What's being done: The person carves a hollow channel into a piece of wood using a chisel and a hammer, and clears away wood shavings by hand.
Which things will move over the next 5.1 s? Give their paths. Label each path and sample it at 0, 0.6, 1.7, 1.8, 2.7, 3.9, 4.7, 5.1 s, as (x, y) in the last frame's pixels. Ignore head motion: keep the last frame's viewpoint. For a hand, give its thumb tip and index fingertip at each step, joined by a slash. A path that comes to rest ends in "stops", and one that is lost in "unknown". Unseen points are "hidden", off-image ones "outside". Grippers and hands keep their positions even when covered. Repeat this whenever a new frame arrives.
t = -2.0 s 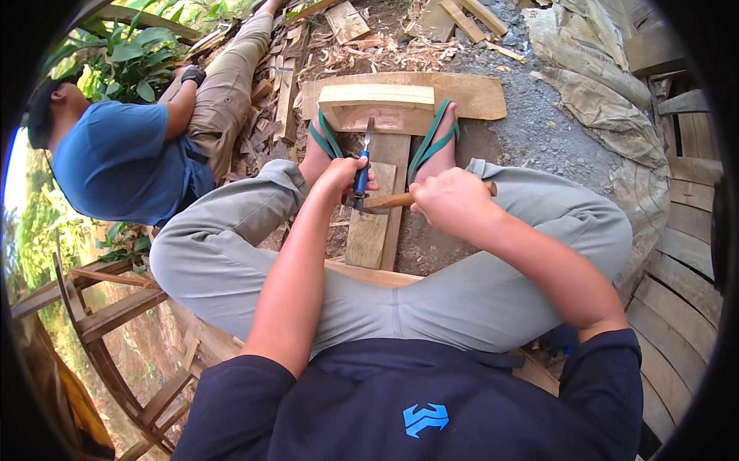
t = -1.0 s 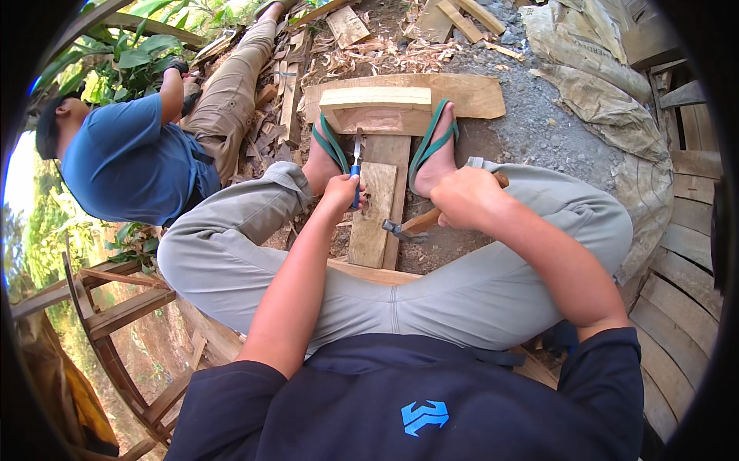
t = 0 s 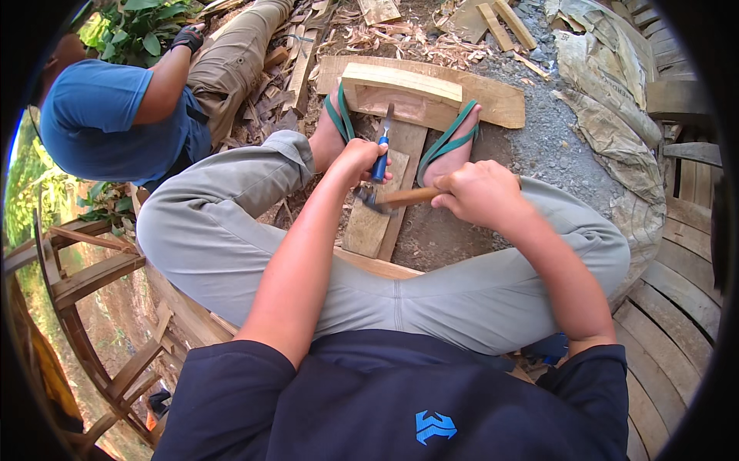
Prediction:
blue-handled chisel: (385, 142) (385, 142) (360, 131) (359, 130) (348, 116) (354, 111) (352, 105) (350, 103)
claw hammer with wooden handle: (420, 195) (422, 198) (448, 204) (449, 204) (452, 198) (299, 71) (289, 85) (284, 90)
left hand: (386, 145)/(385, 155) (386, 147)/(386, 154) (357, 146)/(349, 139) (353, 145)/(345, 136) (335, 124)/(327, 113) (322, 110)/(315, 112) (326, 100)/(319, 105) (324, 99)/(319, 102)
right hand: (438, 203)/(446, 192) (439, 205)/(451, 199) (465, 214)/(474, 204) (465, 214)/(474, 204) (471, 212)/(485, 201) (315, 64)/(331, 46) (298, 90)/(308, 69) (294, 91)/(293, 76)

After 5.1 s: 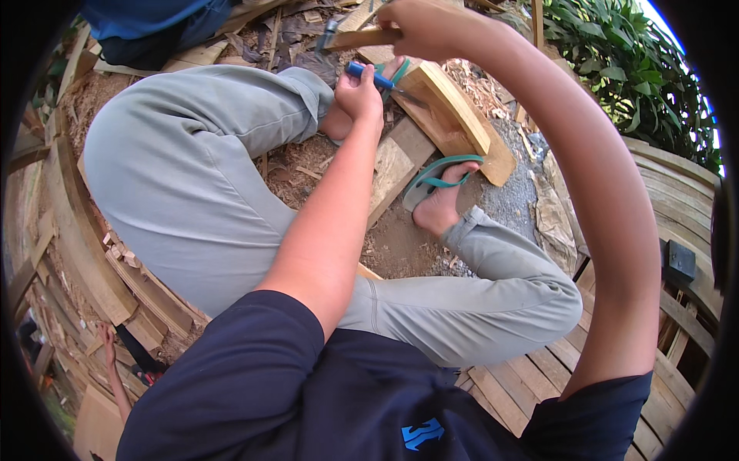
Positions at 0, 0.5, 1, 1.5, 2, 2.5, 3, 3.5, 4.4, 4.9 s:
blue-handled chisel: (388, 84) (385, 85) (385, 84) (388, 88) (399, 42) outside hidden hidden outside (627, 21)
claw hammer with wooden handle: (376, 37) (356, 55) (363, 51) (415, 49) (459, 76) (471, 74) (490, 86) (479, 92) (470, 119) (465, 118)
wood block with carved hollow: (441, 111) (441, 111) (441, 111) (441, 111) (438, 106) (486, 93) (496, 102) (477, 115) (444, 116) (436, 112)
left hand: (368, 64)/(356, 61) (365, 65)/(358, 63) (366, 65)/(360, 64) (372, 61)/(361, 66) (393, 6)/(369, 8) outside unknown
right hand: (390, 49)/(395, 32) (380, 53)/(387, 47) (388, 45)/(396, 41) (441, 80)/(453, 63) (442, 125)/(469, 106) (489, 109)/(493, 105) (500, 122)/(506, 117) (481, 127)/(499, 121) (446, 123)/(456, 137) (441, 128)/(450, 131)

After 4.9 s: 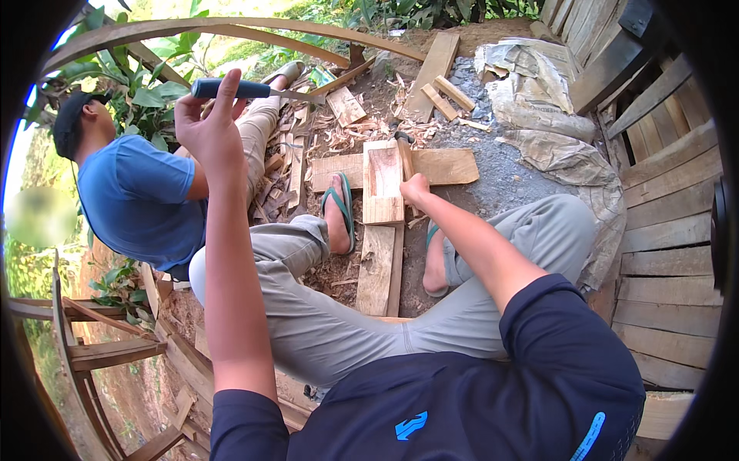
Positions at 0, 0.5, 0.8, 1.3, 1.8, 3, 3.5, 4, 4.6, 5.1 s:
blue-handled chisel: (261, 91) (232, 37) (315, 70) (358, 127) (367, 133) (370, 133) (356, 125) (358, 137) (364, 140) (363, 141)
claw hammer with wooden handle: (408, 164) (434, 77) (426, 65) (412, 117) (412, 116) (401, 106) (407, 98) (404, 104) (402, 102) (400, 108)
left hand: (230, 75)/(211, 88) outside (319, 35)/(318, 35) (357, 106)/(354, 104) (366, 116)/(365, 110) (375, 120)/(372, 115) (355, 107)/(346, 105) (361, 117)/(352, 117) (369, 124)/(360, 120) (368, 129)/(362, 125)
right hand: (399, 186)/(411, 180) (413, 75)/(414, 83) (422, 77)/(434, 85) (408, 132)/(414, 132) (408, 130)/(410, 131) (406, 123)/(410, 112) (413, 114)/(421, 113) (411, 119)/(421, 118) (412, 117)/(423, 124) (411, 121)/(419, 126)

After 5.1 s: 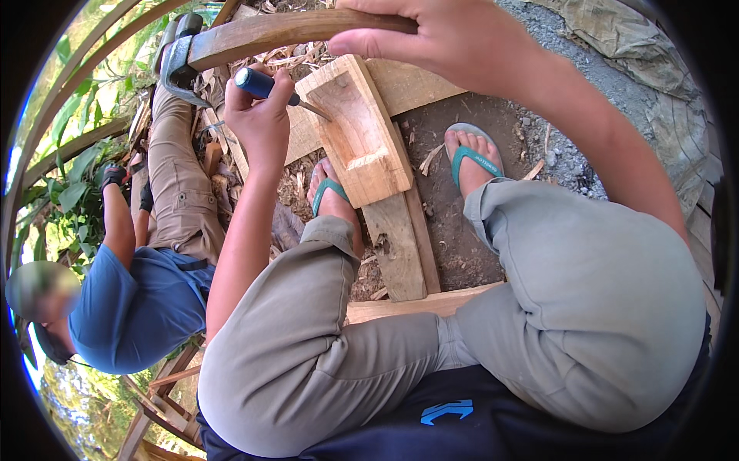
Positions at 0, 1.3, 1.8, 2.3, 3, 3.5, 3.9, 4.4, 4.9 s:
blue-handled chisel: (289, 97) (289, 72) (277, 81) (281, 78) (279, 77) (283, 75) stops
claw hammer with wooden handle: (307, 28) hidden (315, 33) (278, 24) (237, 40) (209, 51) (221, 50) hidden hidden
left hand: (285, 71)/(272, 70) (268, 62)/(251, 37) (252, 66)/(255, 55) (257, 62)/(262, 51) (255, 59)/(258, 48) (259, 55)/(260, 46) (261, 53)/(267, 48) (273, 48)/(282, 45) (266, 53)/(267, 37)
right hand: (350, 50)/(377, 38) (355, 1)/(358, 6) (353, 48)/(360, 39) (329, 26)/(353, 16) (305, 21)/(327, 12) (303, 13)/(328, 3) (310, 14)/(328, 8) (318, 8)/(334, 4) outside

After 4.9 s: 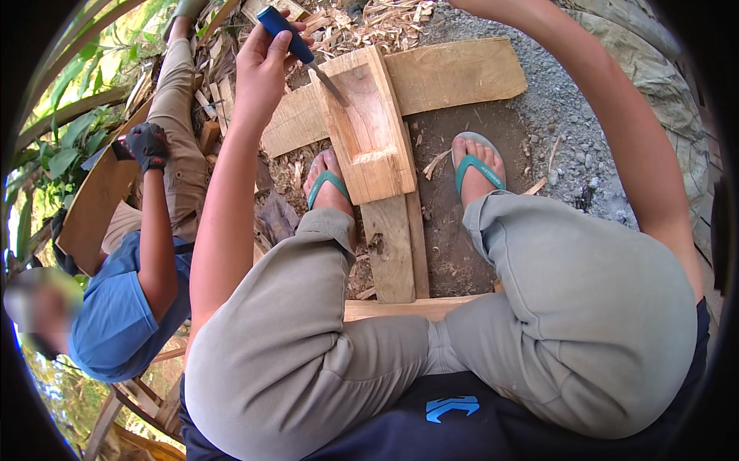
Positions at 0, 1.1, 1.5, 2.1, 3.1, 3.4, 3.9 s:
left hand: (287, 31)/(290, 16) (308, 17)/(313, 16) (307, 18)/(312, 18) (295, 23)/(304, 24) (300, 23)/(308, 24) stops

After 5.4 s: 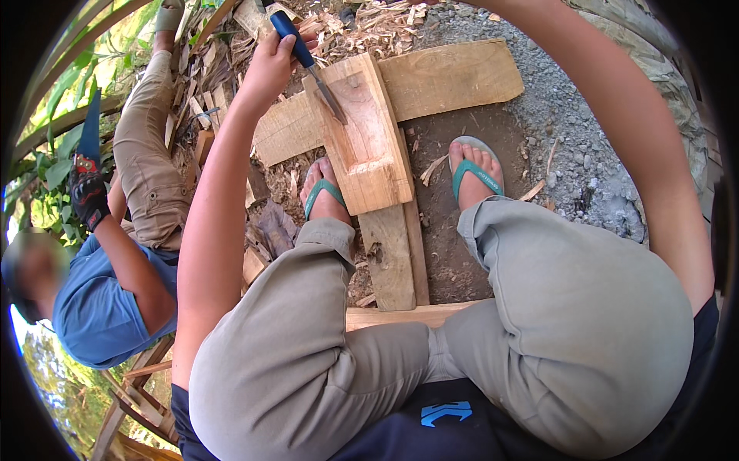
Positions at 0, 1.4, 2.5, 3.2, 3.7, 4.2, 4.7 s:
blue-handled chisel: (308, 63) (285, 78) (308, 101) (301, 103) (342, 162) (275, 90) (302, 99)
claw hammer with wooden handle: hidden hidden (354, 41) (360, 69) (338, 19) (324, 20) (336, 21)
left hand: (291, 32)/(302, 27) (270, 81)/(250, 50) (315, 100)/(301, 83) (312, 104)/(298, 90) (351, 166)/(351, 142) (253, 76)/(244, 58) (297, 93)/(284, 69)
right hand: outside outside (395, 43)/(397, 36) (401, 84)/(392, 58) (407, 47)/(400, 41) (403, 37)/(396, 28) (399, 48)/(389, 38)

